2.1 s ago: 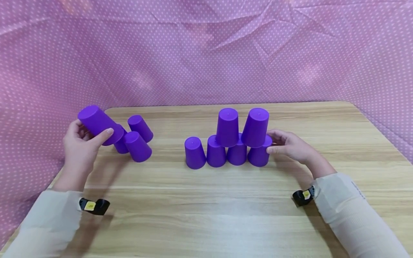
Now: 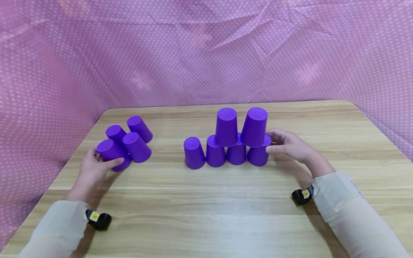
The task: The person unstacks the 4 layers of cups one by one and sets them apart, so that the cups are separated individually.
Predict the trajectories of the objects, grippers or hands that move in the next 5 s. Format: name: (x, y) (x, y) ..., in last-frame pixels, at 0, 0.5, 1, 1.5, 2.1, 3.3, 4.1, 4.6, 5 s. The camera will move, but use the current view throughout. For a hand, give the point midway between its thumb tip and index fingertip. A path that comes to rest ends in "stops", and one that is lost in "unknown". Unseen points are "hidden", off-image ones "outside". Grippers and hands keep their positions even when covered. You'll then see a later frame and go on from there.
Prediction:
left hand: (111, 152) (114, 154) (107, 149) (101, 135) (124, 118) (218, 122) (226, 125) (226, 124) (221, 121)

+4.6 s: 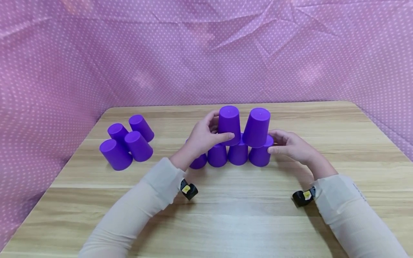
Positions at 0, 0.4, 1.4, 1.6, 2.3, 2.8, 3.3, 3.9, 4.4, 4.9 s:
purple plastic cup: (229, 125) (225, 122) (199, 119) (191, 118) (168, 117) (152, 117) (133, 117) (105, 119) (87, 124) (87, 136)
left hand: (227, 124) (223, 121) (195, 117) (187, 116) (165, 115) (149, 115) (130, 114) (102, 117) (85, 123) (85, 134)

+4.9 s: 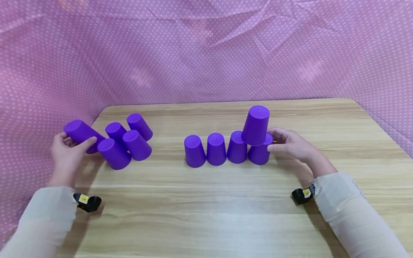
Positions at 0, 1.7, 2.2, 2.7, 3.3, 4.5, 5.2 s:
purple plastic cup: (84, 135) (96, 146) stops
left hand: (82, 134) (96, 146) (99, 146) (87, 142) (79, 126) (147, 112) (204, 118)

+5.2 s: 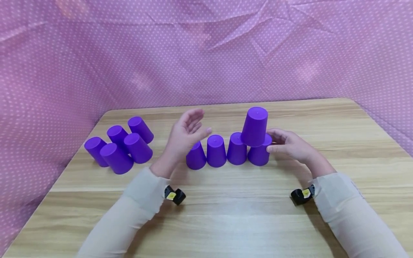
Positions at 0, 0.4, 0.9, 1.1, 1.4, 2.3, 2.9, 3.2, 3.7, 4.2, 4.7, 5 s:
purple plastic cup: (254, 127) (254, 127) (256, 126) (255, 126) (255, 125) (232, 112) (173, 100) (163, 108) (162, 118) (165, 127) (165, 132) (170, 125)
left hand: (203, 120) (235, 121) (250, 122) (252, 123) (252, 124) (227, 110) (171, 100) (160, 107) (159, 118) (162, 127) (162, 132) (160, 133)

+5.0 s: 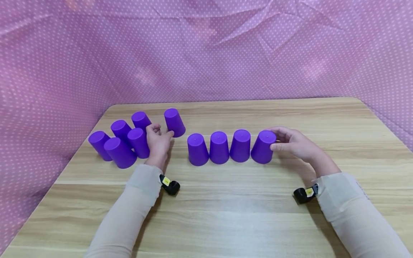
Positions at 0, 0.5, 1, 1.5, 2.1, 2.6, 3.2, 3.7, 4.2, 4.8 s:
purple plastic cup: (198, 149) (198, 149) (198, 149) (198, 149) (198, 149) (197, 149) (195, 146) (183, 141) (167, 135) (163, 134)
left hand: (164, 129) (164, 126) (161, 113) (172, 114) (189, 130) (194, 139) (193, 139) (181, 132) (165, 126) (159, 125)

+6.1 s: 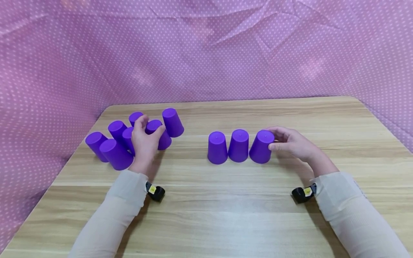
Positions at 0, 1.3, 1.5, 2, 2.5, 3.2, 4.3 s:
purple plastic cup: (217, 148) (217, 148) (217, 148) (217, 148) (218, 148) (214, 147) (165, 144)
left hand: (153, 120) (197, 127) (206, 132) (215, 136) (216, 138) (212, 139) (161, 136)

